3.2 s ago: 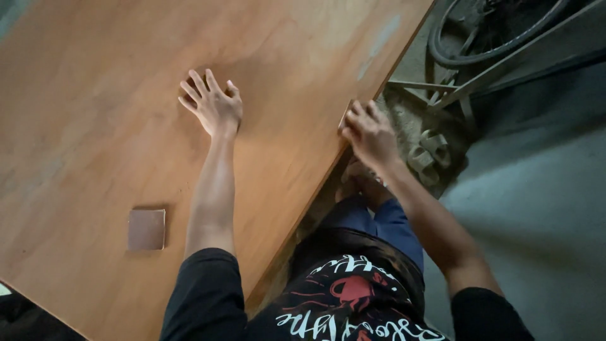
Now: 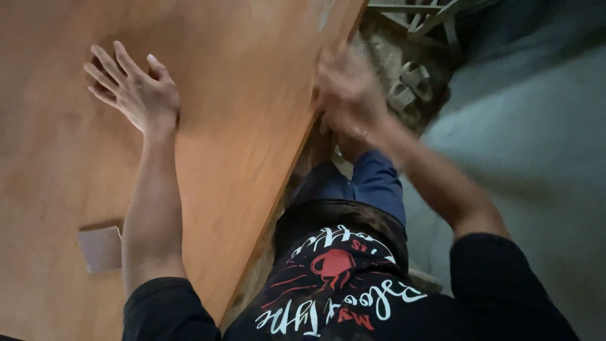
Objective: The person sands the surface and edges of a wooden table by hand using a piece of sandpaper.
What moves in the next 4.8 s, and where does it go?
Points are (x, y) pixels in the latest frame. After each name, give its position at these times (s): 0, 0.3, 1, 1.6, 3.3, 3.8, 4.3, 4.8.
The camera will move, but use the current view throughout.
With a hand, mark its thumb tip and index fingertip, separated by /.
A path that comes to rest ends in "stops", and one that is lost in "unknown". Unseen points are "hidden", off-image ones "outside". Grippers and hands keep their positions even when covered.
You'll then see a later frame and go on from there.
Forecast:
folded brown sandpaper piece: (327, 83) (347, 33) (309, 103) (323, 29) (310, 59) (271, 149) (267, 161) (294, 93)
left hand: (148, 58)/(115, 44) (145, 57)/(113, 44) (145, 58)/(110, 44) (151, 57)/(115, 43) (320, 75)/(308, 36) (297, 165)/(283, 130) (294, 179)/(282, 141) (315, 120)/(312, 84)
right hand: (323, 81)/(318, 81) (340, 47)/(342, 33) (301, 115)/(297, 101) (320, 47)/(318, 22) (379, 80)/(384, 62) (389, 214)/(394, 213) (405, 183)/(409, 182) (397, 207)/(400, 208)

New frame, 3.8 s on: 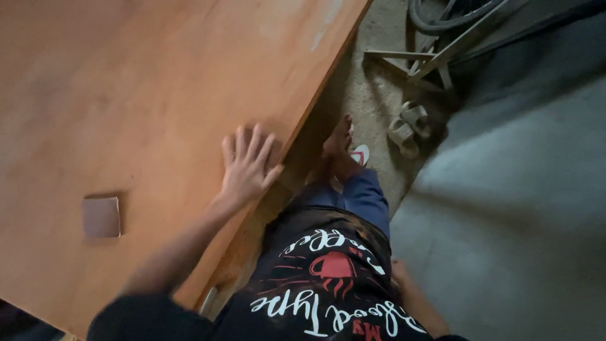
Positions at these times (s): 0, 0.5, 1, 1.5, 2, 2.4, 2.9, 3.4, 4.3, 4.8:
folded brown sandpaper piece: (262, 152) (258, 161) (288, 103) (297, 100) (271, 145) (259, 162) (283, 138) (312, 88) (255, 167) (261, 162)
left hand: (285, 169)/(275, 135) (282, 181)/(273, 145) (305, 129)/(304, 97) (311, 130)/(312, 96) (295, 169)/(289, 133) (286, 185)/(275, 147) (291, 168)/(291, 128) (319, 120)/(315, 81) (204, 58)/(180, 41) (201, 60)/(177, 45)
right hand: (382, 243)/(387, 243) (396, 208)/(401, 208) (389, 235)/(393, 237) (405, 165)/(411, 161) unknown

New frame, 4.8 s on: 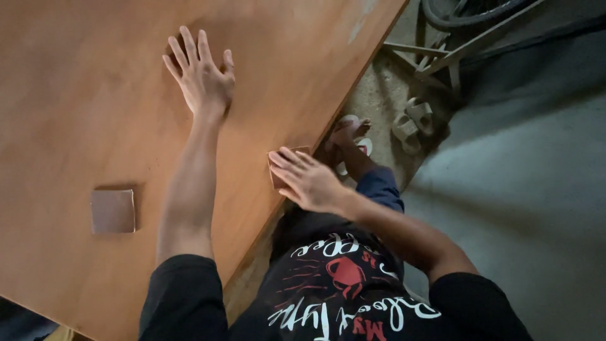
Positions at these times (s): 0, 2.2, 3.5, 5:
folded brown sandpaper piece: (289, 168) (349, 96) (253, 180) (252, 179)
left hand: (226, 51)/(200, 31) (225, 53)/(208, 41) (205, 64)/(176, 41) (202, 60)/(175, 38)
right hand: (282, 182)/(271, 157) (337, 121)/(338, 90) (261, 209)/(240, 174) (254, 203)/(239, 171)

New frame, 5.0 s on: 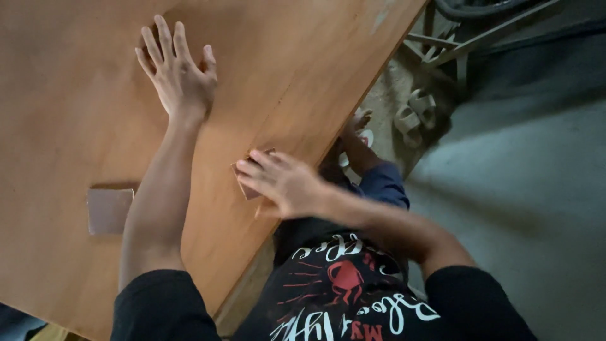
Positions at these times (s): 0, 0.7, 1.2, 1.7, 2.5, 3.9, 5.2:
folded brown sandpaper piece: (257, 174) (316, 59) (332, 43) (324, 44) (269, 158) (316, 92) (346, 89)
left hand: (206, 46)/(177, 22) (207, 46)/(179, 23) (205, 47)/(177, 24) (203, 50)/(174, 26) (204, 52)/(175, 27) (203, 51)/(175, 27) (213, 84)/(191, 59)
right hand: (258, 199)/(243, 166) (292, 88)/(295, 57) (308, 70)/(311, 49) (301, 71)/(302, 57) (262, 185)/(250, 148) (311, 113)/(307, 86) (350, 95)/(329, 83)

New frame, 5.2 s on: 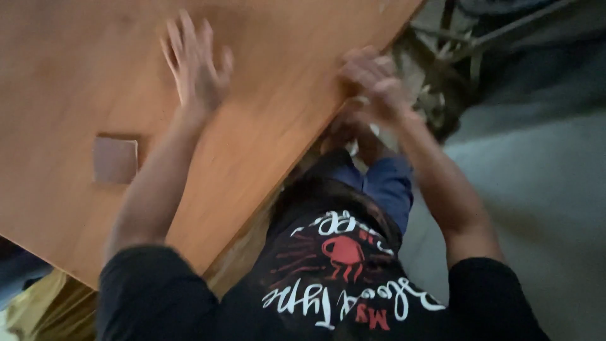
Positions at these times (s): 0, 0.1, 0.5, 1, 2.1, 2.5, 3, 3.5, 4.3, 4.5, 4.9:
folded brown sandpaper piece: (362, 72) (377, 67) (338, 76) (333, 103) (262, 186) (221, 247) (251, 212) (277, 186) (241, 225) (304, 153) (249, 208)
left hand: (227, 54)/(208, 26) (232, 102)/(213, 70) (160, 164)/(133, 144) (172, 176)/(144, 158) (162, 180)/(122, 165) (116, 207)/(73, 200) (112, 208)/(71, 203) (110, 209)/(74, 204) (107, 214)/(72, 212) (109, 210)/(78, 207) (119, 218)/(80, 212)
right hand: (365, 77)/(344, 65) (347, 93)/(352, 64) (316, 112)/(313, 79) (325, 151)/(311, 113) (278, 215)/(245, 197) (251, 271)/(212, 258) (275, 242)/(240, 222) (283, 222)/(254, 192) (262, 244)/(235, 229) (300, 185)/(283, 160) (262, 232)/(239, 213)

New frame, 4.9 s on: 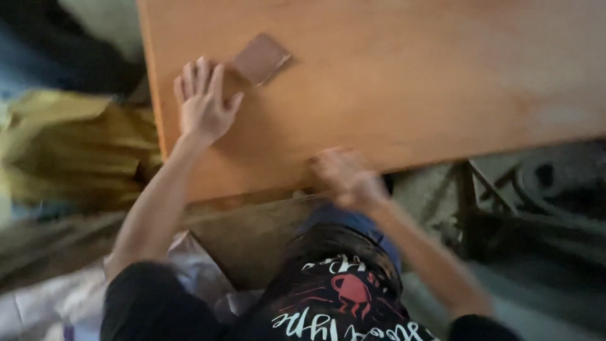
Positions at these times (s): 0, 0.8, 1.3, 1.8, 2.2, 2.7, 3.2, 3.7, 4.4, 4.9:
folded brown sandpaper piece: (330, 167) (392, 160) (407, 156) (403, 145) (249, 183) (332, 163) (407, 152) (415, 150) (417, 146) (375, 146)
right hand: (322, 192)/(319, 164) (361, 193)/(373, 151) (379, 184)/(392, 145) (371, 175)/(376, 140) (259, 225)/(238, 181) (316, 208)/(321, 160) (374, 186)/(386, 141) (379, 181)/(392, 137) (378, 183)/(392, 136) (355, 181)/(357, 145)

